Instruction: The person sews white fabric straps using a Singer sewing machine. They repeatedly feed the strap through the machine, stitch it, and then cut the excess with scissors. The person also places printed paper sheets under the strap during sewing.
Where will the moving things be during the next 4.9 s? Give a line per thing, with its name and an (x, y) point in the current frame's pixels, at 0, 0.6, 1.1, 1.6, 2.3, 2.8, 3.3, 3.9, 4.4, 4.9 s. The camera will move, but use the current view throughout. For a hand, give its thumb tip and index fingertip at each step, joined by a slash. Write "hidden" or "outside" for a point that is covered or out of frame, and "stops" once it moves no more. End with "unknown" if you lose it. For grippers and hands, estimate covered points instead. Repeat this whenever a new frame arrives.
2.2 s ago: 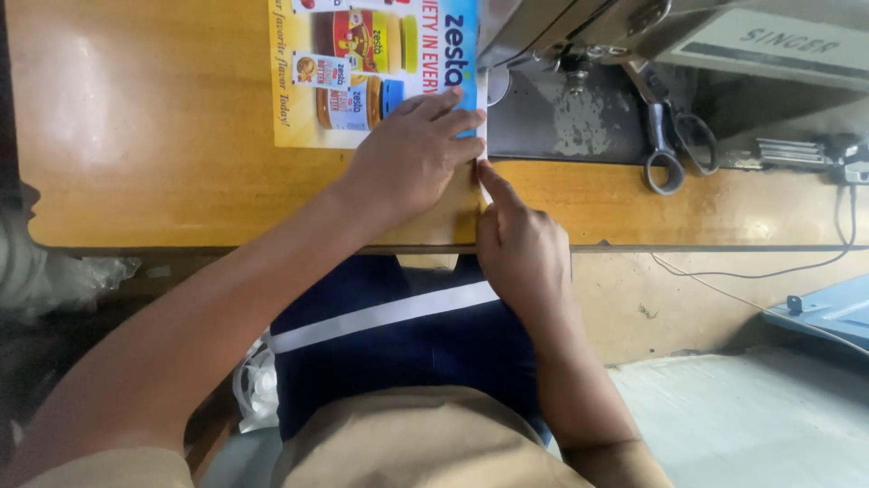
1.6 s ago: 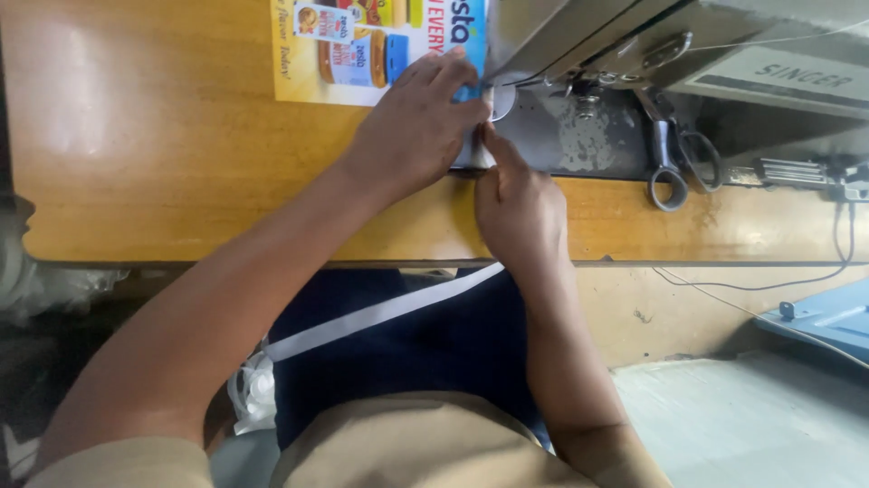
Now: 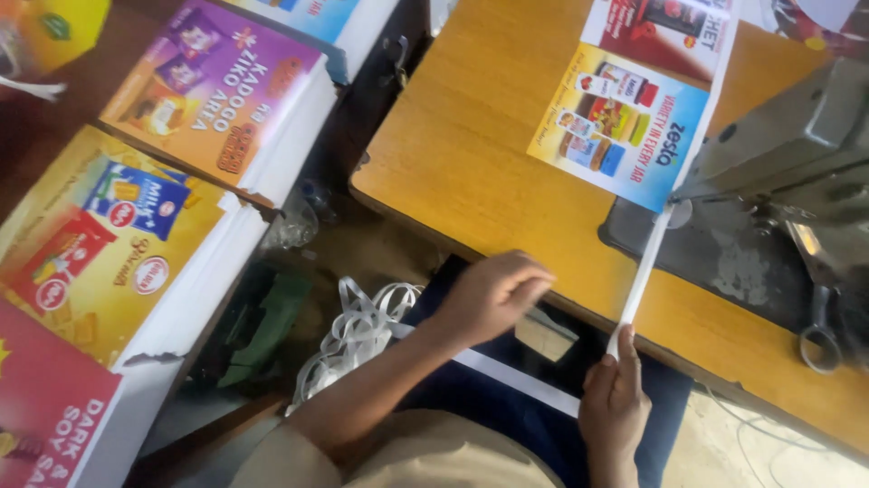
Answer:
white fabric strap: (635, 291) (638, 288) (649, 289) (651, 294) (641, 307) (644, 311) (641, 309) (643, 299) (641, 295) (637, 292)
purple Kadogo flyer: (215, 92) (229, 82) hidden hidden (582, 265) (592, 264) (574, 258) (580, 260) (571, 263) (571, 261)
left hand: (547, 287)/(553, 284) (273, 157)/(236, 150) unknown
right hand: (612, 362)/(626, 330) (596, 363)/(622, 327) (605, 369)/(647, 332) (622, 367)/(645, 328) (628, 355)/(645, 316) (642, 353)/(644, 319) (624, 348)/(641, 318) (617, 350)/(644, 315) (614, 358)/(630, 322) (611, 359)/(621, 325)

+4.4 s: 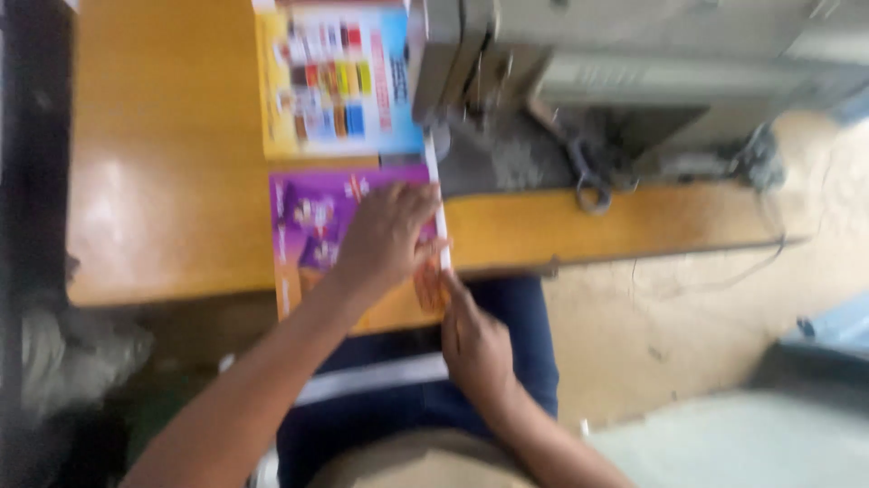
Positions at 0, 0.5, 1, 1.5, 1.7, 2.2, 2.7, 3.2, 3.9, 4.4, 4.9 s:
purple Kadogo flyer: (357, 251) (357, 250) (354, 237) (351, 202) (352, 202) (352, 201) (351, 223) (349, 209) (342, 196) (348, 211) (348, 206)
left hand: (440, 243)/(436, 204) (448, 251)/(434, 216) (450, 233)/(434, 203) (447, 210)/(431, 176) (443, 212)/(434, 186) (450, 233)/(433, 203) (436, 250)/(435, 209) (442, 260)/(436, 219) (439, 248)/(429, 212) (444, 253)/(436, 204) (445, 255)/(438, 203)
right hand: (449, 307)/(444, 268) (449, 309)/(441, 274) (451, 296)/(443, 259) (449, 275)/(443, 234) (450, 294)/(451, 252) (451, 315)/(449, 265) (454, 332)/(447, 277) (455, 306)/(445, 267) (435, 296)/(450, 254) (444, 312)/(441, 255) (450, 314)/(443, 259)

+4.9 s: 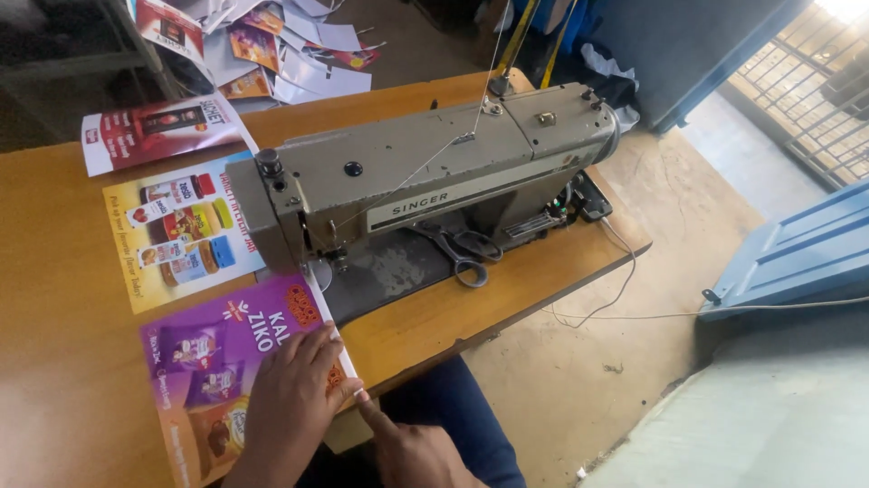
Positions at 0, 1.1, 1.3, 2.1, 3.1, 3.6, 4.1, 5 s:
white fabric strap: (348, 366) (342, 357) (335, 344) (343, 365) (334, 344) (324, 322) (319, 307) (341, 365)
purple Kadogo flyer: (244, 373) (239, 356) (235, 341) (225, 320) (216, 298) (208, 272) (198, 256) (200, 265)
left hand: (359, 382)/(337, 335) (355, 379)/(331, 335) (348, 360)/(323, 322) (344, 367)/(339, 357) (325, 346)/(326, 337) (312, 323)/(316, 318) (304, 305)/(309, 292) (341, 333)/(323, 316)
right hand: (377, 444)/(354, 389) (376, 430)/(355, 384) (367, 410)/(347, 369) (364, 419)/(343, 374) (360, 392)/(340, 353) (349, 363)/(331, 335) (339, 341)/(327, 315) (363, 427)/(356, 381)

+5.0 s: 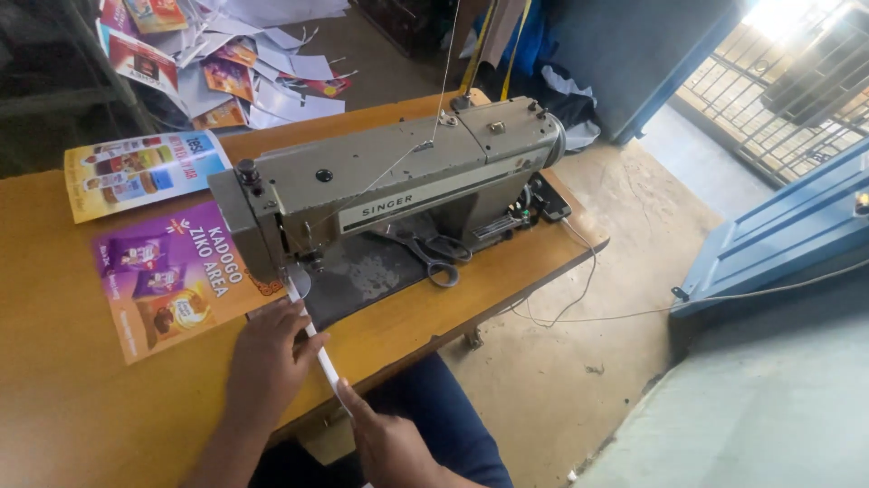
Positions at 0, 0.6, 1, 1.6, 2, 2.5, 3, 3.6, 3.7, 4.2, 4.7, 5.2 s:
white fabric strap: (327, 366) (327, 362) (335, 373) (339, 378) (339, 375) (344, 383) (332, 367) (352, 358) (336, 355) (329, 369) (332, 365) (325, 375)
yellow Golden Biscuits flyer: hidden hidden hidden hidden hidden hidden hidden outside outside outside hidden (147, 451)
left hand: (325, 335)/(307, 321) (344, 376)/(321, 341) (344, 387)/(335, 364) (328, 352)/(314, 331) (333, 341)/(310, 318) (343, 364)/(318, 338) (348, 365)/(323, 343) (306, 426)/(285, 402) outside/(184, 472) outside unknown
right hand: (351, 424)/(342, 380) (366, 434)/(345, 389) (374, 438)/(351, 397) (368, 434)/(357, 393) (365, 432)/(356, 393) (379, 438)/(356, 398) (371, 434)/(345, 394) (384, 431)/(368, 393) (376, 428)/(359, 396) (367, 438)/(350, 397) (369, 438)/(351, 396) (361, 449)/(344, 402)

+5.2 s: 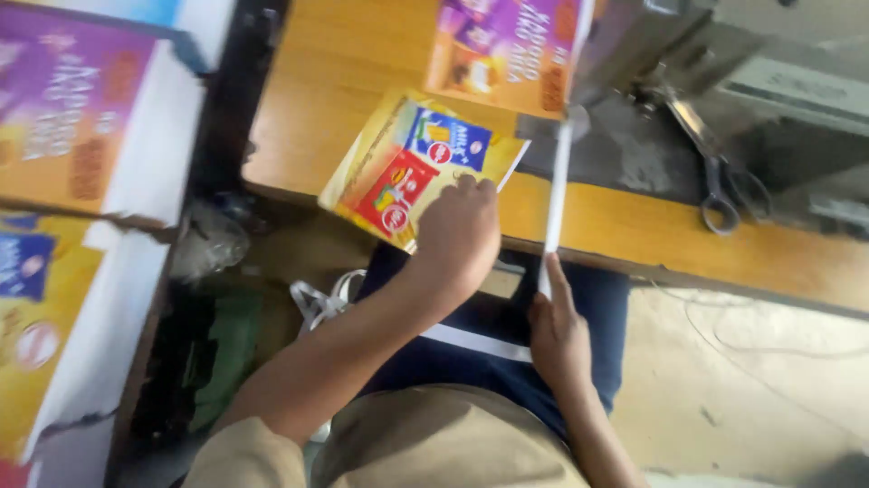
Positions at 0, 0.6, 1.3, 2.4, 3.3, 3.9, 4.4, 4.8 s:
white fabric strap: (554, 224) (556, 231) (558, 238) (553, 247) (555, 238) (554, 230) (552, 237) (553, 237)
yellow Golden Biscuits flyer: (418, 176) (465, 206) (493, 201) (483, 183) stops
left hand: (475, 211)/(480, 206) (541, 218)/(532, 221) (556, 226)/(563, 199) (555, 210)/(554, 183) (558, 212)/(560, 179) (557, 206)/(568, 183) (569, 226)/(557, 190) (565, 221)/(559, 186)

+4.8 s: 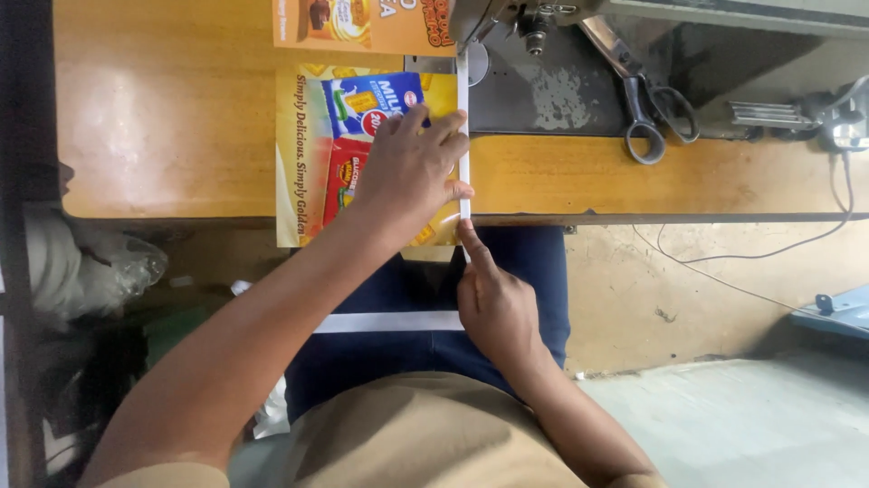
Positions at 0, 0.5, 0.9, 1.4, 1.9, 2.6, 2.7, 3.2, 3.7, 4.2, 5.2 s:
white fabric strap: (466, 206) (466, 182) (468, 189) (467, 194) (466, 161) (466, 115) (466, 111) (466, 94) (468, 167) (468, 180) (462, 217)
yellow Golden Biscuits flyer: (369, 157) (371, 127) (375, 118) (377, 115) (370, 78) (372, 25) (371, 20) (370, 1) outside (366, 18) (366, 18)
left hand: (477, 184)/(462, 144) (468, 155)/(460, 109) (470, 150)/(462, 119) (473, 200)/(466, 160) (457, 174)/(465, 161) (446, 112)/(462, 111) (448, 107)/(462, 104) (452, 92)/(461, 82) (460, 119)/(457, 115) (478, 145)/(463, 120) outside
right hand: (474, 274)/(464, 224) (472, 250)/(471, 201) (475, 252)/(471, 209) (473, 256)/(465, 207) (475, 220)/(465, 172) (480, 153)/(466, 122) (478, 149)/(466, 117) (472, 131)/(463, 98) (478, 221)/(475, 177) (476, 253)/(476, 207) (472, 266)/(467, 226)

